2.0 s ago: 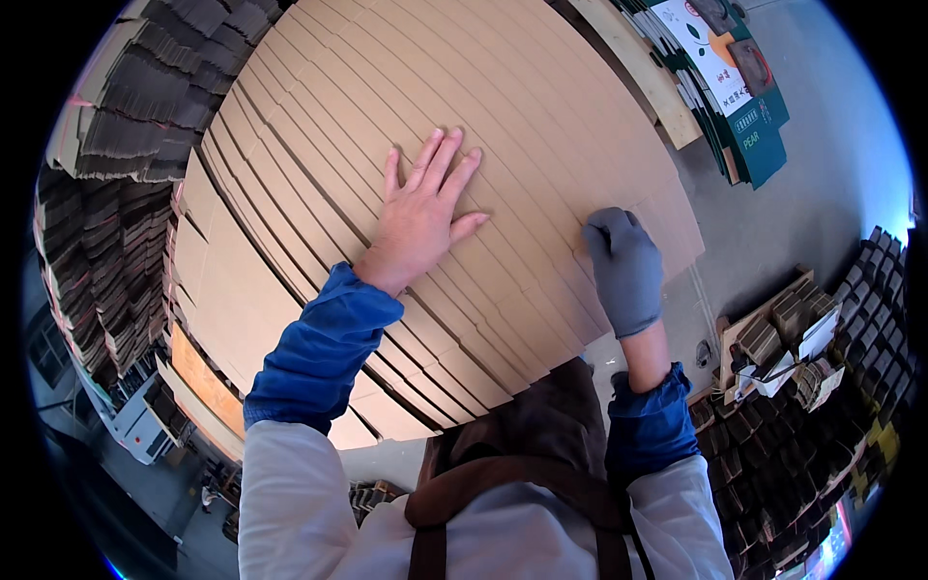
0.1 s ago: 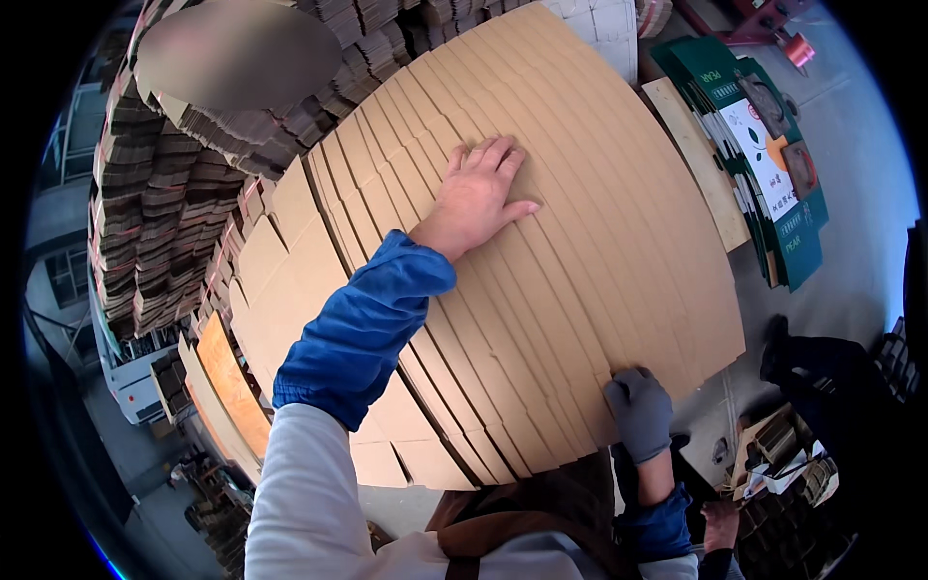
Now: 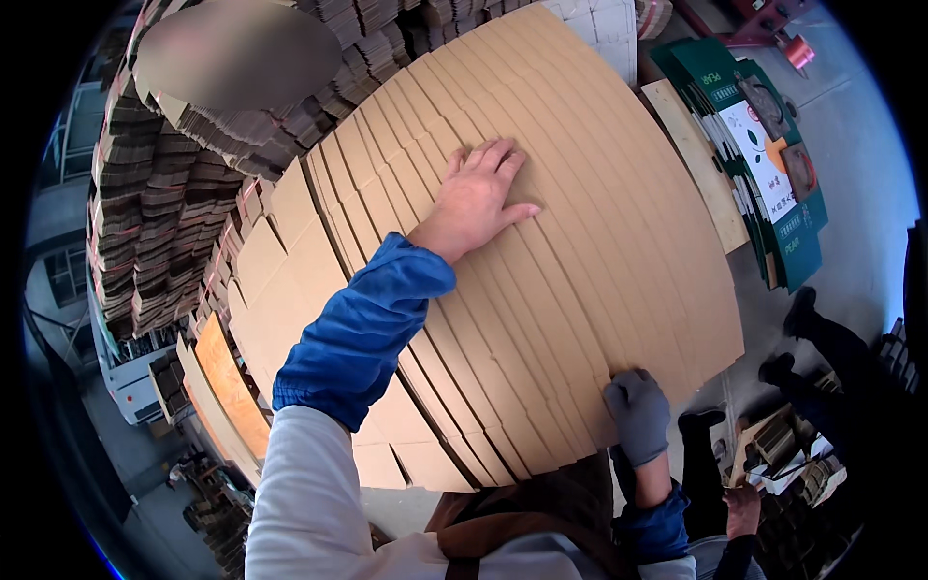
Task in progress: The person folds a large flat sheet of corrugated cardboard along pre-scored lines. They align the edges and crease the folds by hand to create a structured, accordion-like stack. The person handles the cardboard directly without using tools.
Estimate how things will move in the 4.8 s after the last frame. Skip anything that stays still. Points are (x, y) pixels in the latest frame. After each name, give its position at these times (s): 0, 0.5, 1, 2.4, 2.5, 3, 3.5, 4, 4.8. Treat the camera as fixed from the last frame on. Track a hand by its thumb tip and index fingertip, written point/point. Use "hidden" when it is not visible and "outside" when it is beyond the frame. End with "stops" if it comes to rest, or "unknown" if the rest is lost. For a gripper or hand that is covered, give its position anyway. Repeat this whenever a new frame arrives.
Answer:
fanned stack of brown cardboard sheets: (522, 254) (523, 253) (536, 263) (517, 234) (518, 235) (523, 251) (529, 254) (523, 240) (524, 237)
left hand: (531, 210)/(517, 153) (528, 209)/(518, 153) (536, 240)/(535, 201) (537, 232)/(522, 207) (536, 232)/(522, 208) (540, 240)/(531, 214) (539, 252)/(538, 226) (440, 117)/(448, 100) (435, 108)/(439, 104)
right hand: (611, 387)/(614, 386) (607, 382)/(615, 380) (596, 315)/(610, 276) (561, 250)/(570, 207) (561, 250)/(570, 207) (569, 251)/(572, 207) (598, 367)/(608, 364) stops

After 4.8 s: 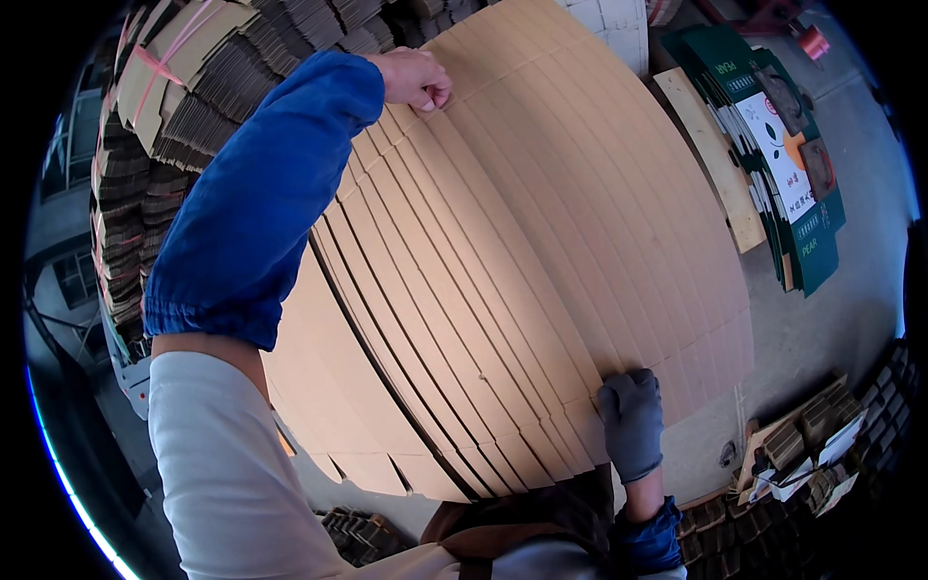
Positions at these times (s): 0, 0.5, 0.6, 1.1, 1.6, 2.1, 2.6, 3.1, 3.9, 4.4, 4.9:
fanned stack of brown cardboard sheets: (522, 249) (526, 259) (530, 262) (521, 263) (532, 299) (531, 302) (541, 300) (539, 287) (527, 287) (530, 295) (516, 265)
left hand: (425, 108)/(430, 103) (427, 107)/(430, 100) (426, 102)/(429, 95) (459, 155)/(465, 123) (518, 292)/(505, 219) (526, 303)/(509, 218) (526, 303)/(509, 213) (529, 309)/(512, 216) (539, 314)/(519, 218) (535, 302)/(519, 220) (527, 316)/(504, 292)
right hand: (605, 393)/(608, 389) (605, 388)/(609, 386) (606, 386)/(611, 384) (604, 380)/(616, 376) (597, 402)/(607, 400) (591, 404)/(600, 404) (588, 407)/(600, 407) (587, 406)/(599, 407) (561, 378)/(573, 380) stops

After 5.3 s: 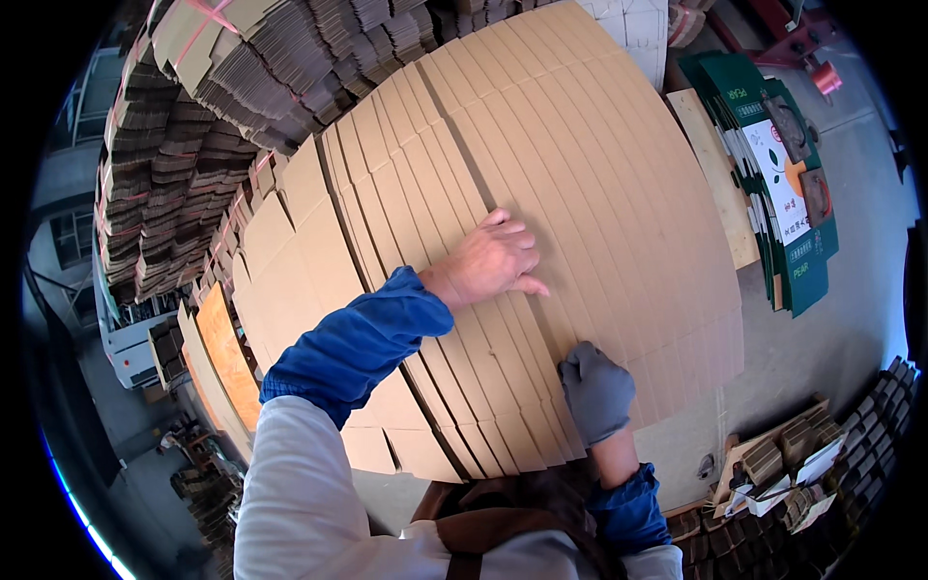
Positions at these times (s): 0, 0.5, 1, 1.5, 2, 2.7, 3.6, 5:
fanned stack of brown cardboard sheets: (534, 244) (535, 242) (531, 245) (537, 277) (541, 301) (546, 292) (550, 285) (544, 280)
left hand: (539, 299)/(513, 272) (540, 298)/(516, 271) (542, 295)/(520, 267) (509, 325)/(508, 251) (509, 321)/(508, 247) (508, 315)/(511, 243) (519, 312)/(512, 238) (519, 309)/(511, 237)
right hand: (563, 364)/(576, 364) (564, 365)/(576, 366) (567, 364)/(577, 365) (566, 360)/(580, 358) (586, 393)/(596, 394) (560, 392)/(570, 390) (561, 382)/(565, 374) (562, 373)/(565, 369)

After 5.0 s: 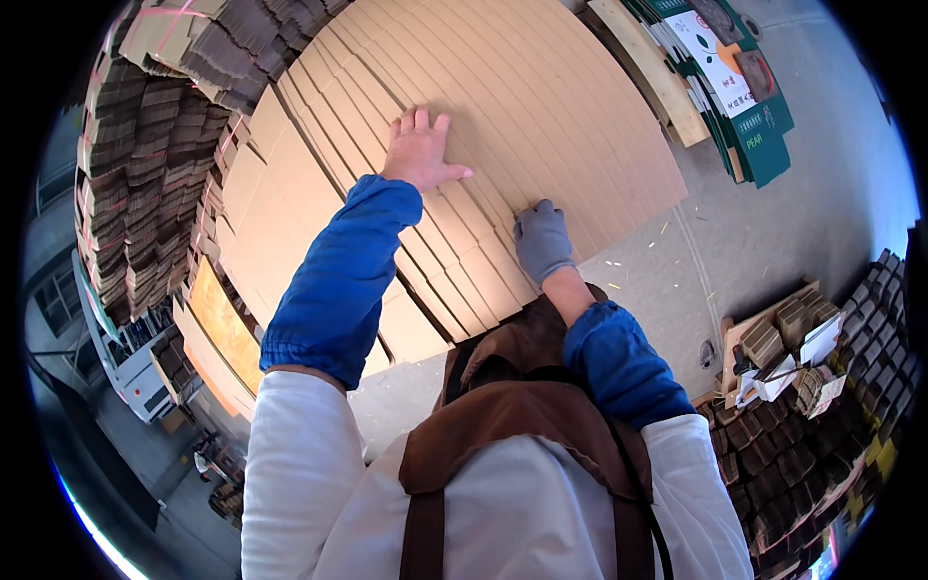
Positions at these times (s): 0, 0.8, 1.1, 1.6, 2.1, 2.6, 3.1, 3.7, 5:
fanned stack of brown cardboard sheets: (478, 145) (470, 137) (476, 142) (477, 148) (470, 139) stops
left hand: (462, 172)/(443, 116) (468, 175)/(445, 122) (466, 176)/(444, 121) (465, 172)/(445, 119) (466, 173)/(447, 120) (467, 176)/(447, 123) (422, 113)/(429, 103) (421, 111)/(418, 103) (476, 211)/(488, 176)
right hand: (517, 227)/(520, 225) (517, 227)/(527, 221) (516, 223)/(529, 220) (512, 219)/(524, 220) (509, 208)/(516, 210) (507, 210)/(516, 210) (509, 212)/(514, 211) (510, 215)/(514, 214) (523, 207)/(539, 202)

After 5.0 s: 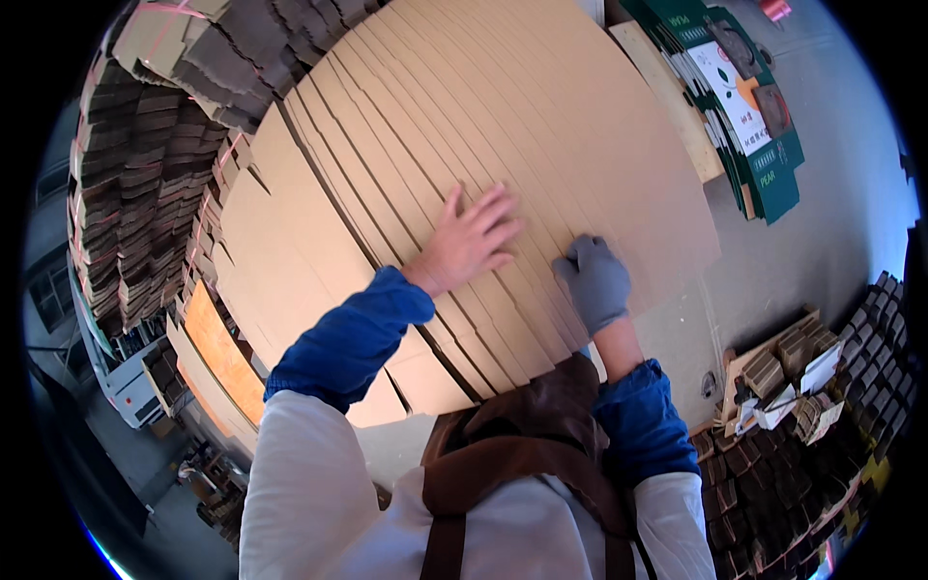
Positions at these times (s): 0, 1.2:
fanned stack of brown cardboard sheets: (500, 181) (509, 202)
left hand: (508, 264)/(524, 228) (529, 282)/(544, 265)

